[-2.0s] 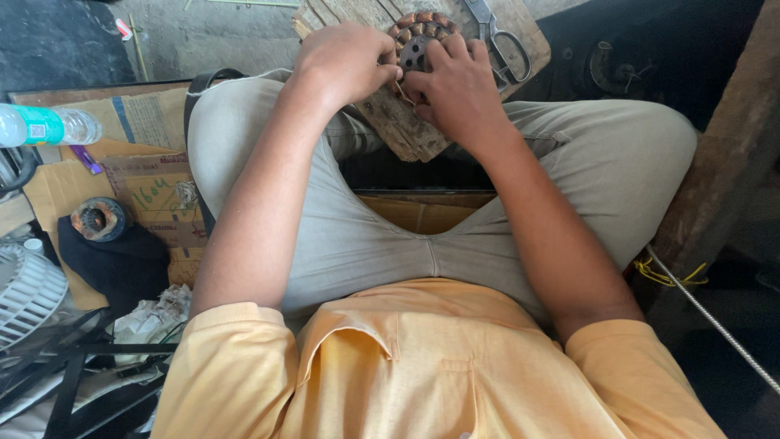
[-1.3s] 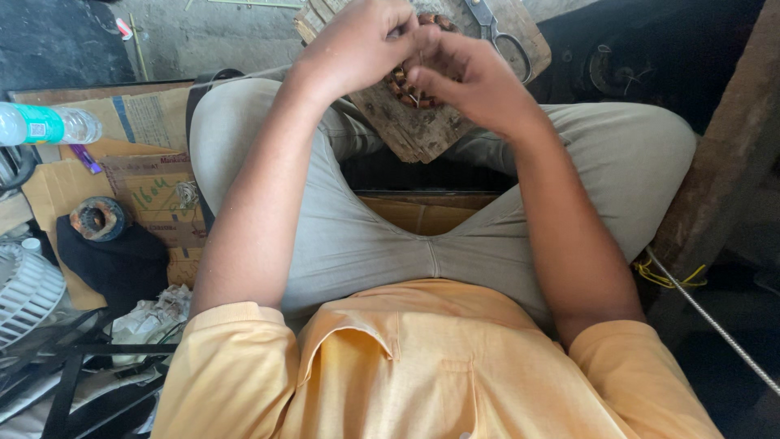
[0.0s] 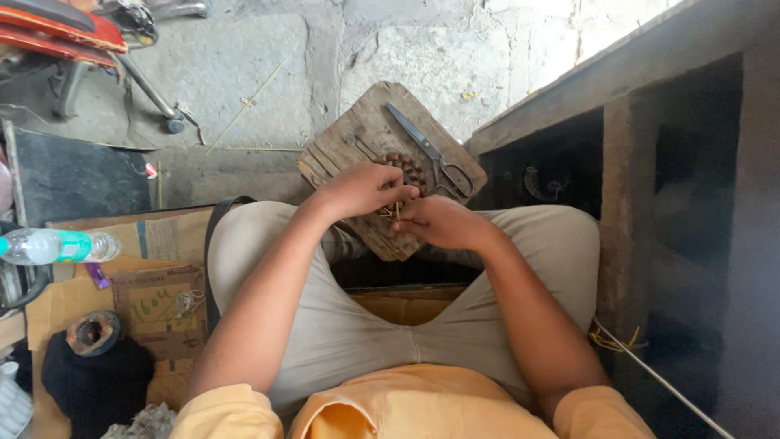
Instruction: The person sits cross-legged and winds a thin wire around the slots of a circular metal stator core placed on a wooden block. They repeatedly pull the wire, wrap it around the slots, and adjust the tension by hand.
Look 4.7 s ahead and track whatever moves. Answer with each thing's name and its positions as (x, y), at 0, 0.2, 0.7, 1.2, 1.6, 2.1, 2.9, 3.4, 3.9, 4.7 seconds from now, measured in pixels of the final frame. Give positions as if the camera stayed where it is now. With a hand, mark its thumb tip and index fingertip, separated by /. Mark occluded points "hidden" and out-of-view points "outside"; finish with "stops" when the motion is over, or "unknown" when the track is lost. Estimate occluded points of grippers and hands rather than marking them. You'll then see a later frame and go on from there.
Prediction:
thin white winding thread: (397, 211) (393, 210) (406, 218) (399, 234) (389, 214) (391, 216) (402, 218) (402, 212) (401, 225) (411, 230)
left hand: (415, 194)/(388, 196) (415, 193)/(390, 195) (409, 203)/(385, 200) (410, 205)/(382, 204) (412, 194)/(389, 200) (414, 196)/(389, 199) (413, 185)/(401, 189) (414, 188)/(408, 186) (412, 193)/(405, 188) (410, 194)/(397, 185)
right hand: (400, 227)/(399, 228) (393, 216)/(393, 205) (410, 242)/(414, 227) (405, 261)/(406, 266) (398, 211)/(391, 211) (398, 216)/(393, 214) (398, 204)/(392, 212) (400, 230)/(404, 215) (410, 237)/(417, 229) (403, 208)/(401, 199)

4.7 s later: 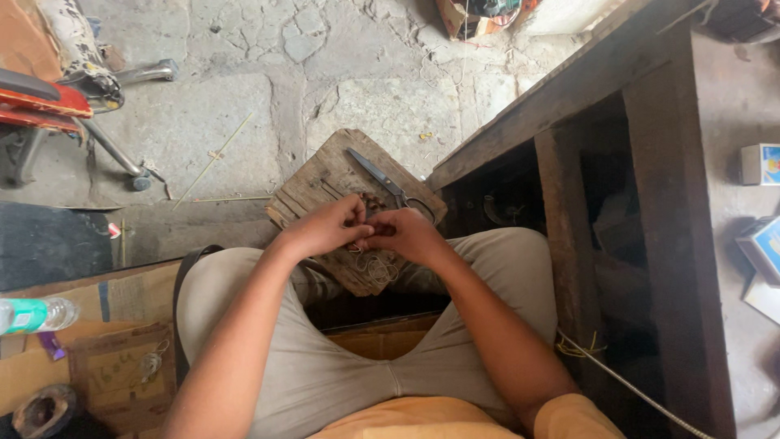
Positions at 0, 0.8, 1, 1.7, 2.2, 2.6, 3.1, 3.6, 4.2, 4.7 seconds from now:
left hand: (371, 231)/(359, 223) (374, 215)/(367, 213) (378, 227)/(367, 225) (378, 225)/(366, 223) (377, 233)/(365, 228) (372, 228)/(361, 223) (336, 184)/(332, 181) (356, 195)/(341, 184) (364, 196)/(356, 189) (360, 190)/(358, 190)
right hand: (366, 244)/(364, 236) (385, 322)/(375, 313) (388, 280)/(388, 266) (371, 285)/(368, 285) (366, 277)/(366, 246) (371, 237)/(369, 247) (397, 197)/(387, 213) (377, 218)/(378, 210) (370, 213)/(365, 211) (365, 201)/(370, 194)

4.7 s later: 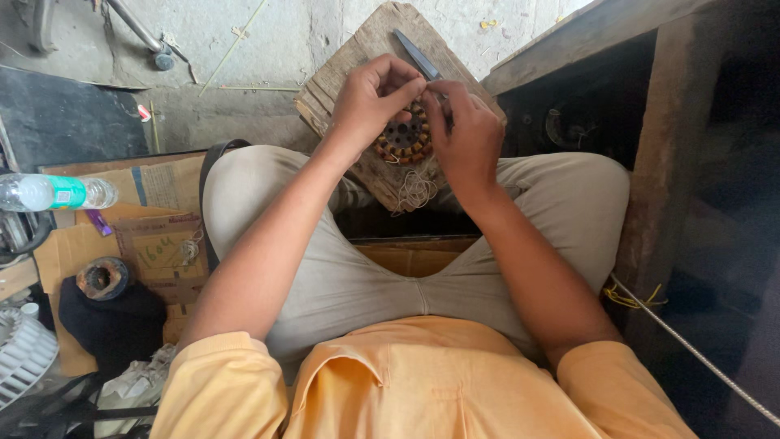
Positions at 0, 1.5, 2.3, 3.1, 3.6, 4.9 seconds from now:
left hand: (419, 83)/(417, 83) (398, 182)/(388, 181) (391, 228)/(396, 227) (388, 136)/(393, 137) (393, 139)/(397, 142) (396, 138)/(397, 141)
right hand: (425, 97)/(433, 87) (489, 152)/(479, 154) (457, 154)/(464, 149) (427, 186)/(430, 187) (421, 174)/(426, 178) (408, 173)/(416, 172)

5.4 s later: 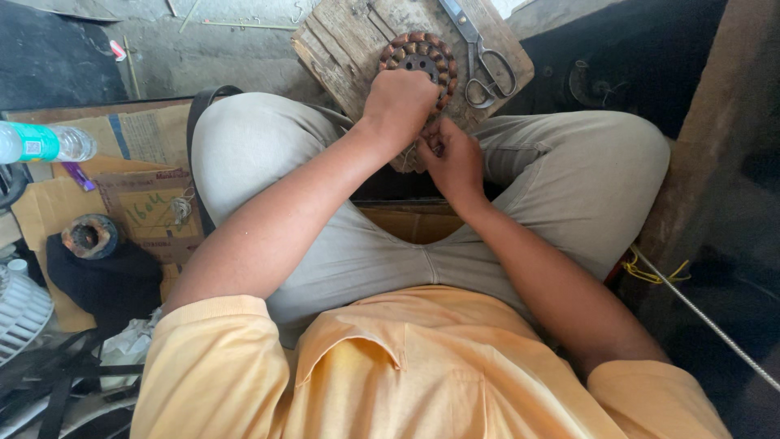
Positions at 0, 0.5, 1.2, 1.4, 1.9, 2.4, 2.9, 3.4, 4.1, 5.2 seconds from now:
thin white winding thread: (411, 154) (410, 154) (407, 156) (405, 158) (410, 142) (410, 87) (445, 118) (449, 202) (447, 124) (422, 157)
left hand: (417, 102)/(419, 104) (411, 101)/(413, 101) (411, 94)/(414, 97) (417, 102)/(415, 103) (416, 97)/(407, 89) outside (435, 64)/(415, 69) (463, 297)/(467, 295) (358, 221)/(357, 218) (395, 128)/(403, 126)
right hand: (418, 141)/(428, 139) (417, 139)/(427, 136) (416, 138)/(427, 136) (414, 138)/(425, 136) (414, 141)/(425, 133) (408, 146)/(434, 117) (470, 128)/(454, 126) (505, 126)/(511, 119) (458, 144)/(447, 143) (472, 175)/(459, 185)

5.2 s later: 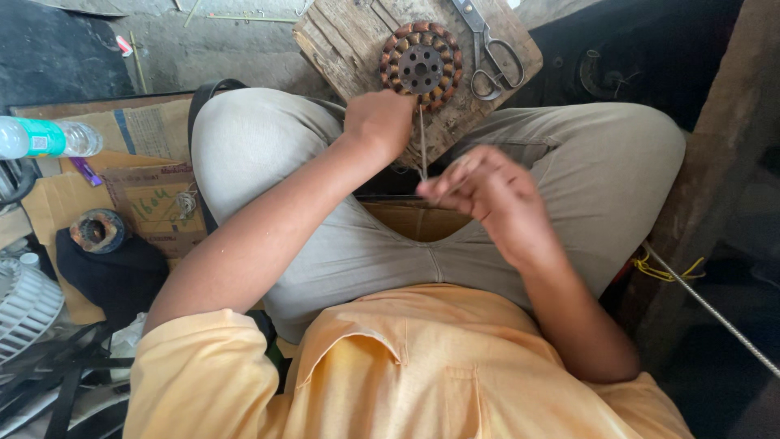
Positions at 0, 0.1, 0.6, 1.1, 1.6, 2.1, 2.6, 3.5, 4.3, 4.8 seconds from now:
thin white winding thread: (423, 149) (419, 171) (404, 177) (444, 196) (441, 144) (430, 134) (426, 122) (427, 126) stops
left hand: (396, 118)/(404, 116) (394, 134)/(395, 135) (435, 284)/(447, 270) (484, 125)/(499, 104) (467, 60)/(473, 50) (441, 66)/(436, 70) (414, 88)/(417, 92) (414, 92)/(418, 96) (405, 90)/(414, 90) (409, 90)/(409, 91)
right hand: (474, 168)/(460, 178) (444, 198)/(431, 208) (444, 204)/(445, 195) (515, 91)/(488, 83) (455, 92)/(452, 83) (474, 93)/(479, 87) (447, 117)/(453, 108) (445, 118)/(449, 110) (441, 122)/(446, 116) (447, 134)/(452, 127)

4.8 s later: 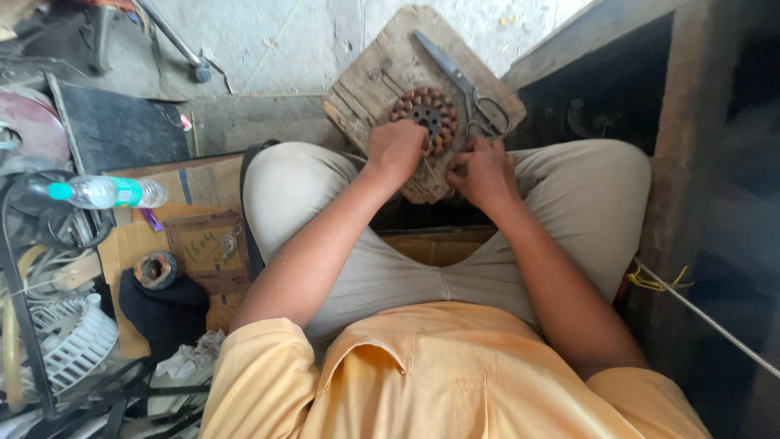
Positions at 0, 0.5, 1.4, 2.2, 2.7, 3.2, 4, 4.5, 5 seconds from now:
left hand: (418, 145)/(418, 145) (418, 155)/(423, 149) (425, 162)/(425, 156) (426, 159)/(427, 156) (426, 157)/(427, 154) (428, 156)/(430, 154) (421, 160)/(414, 148) stops

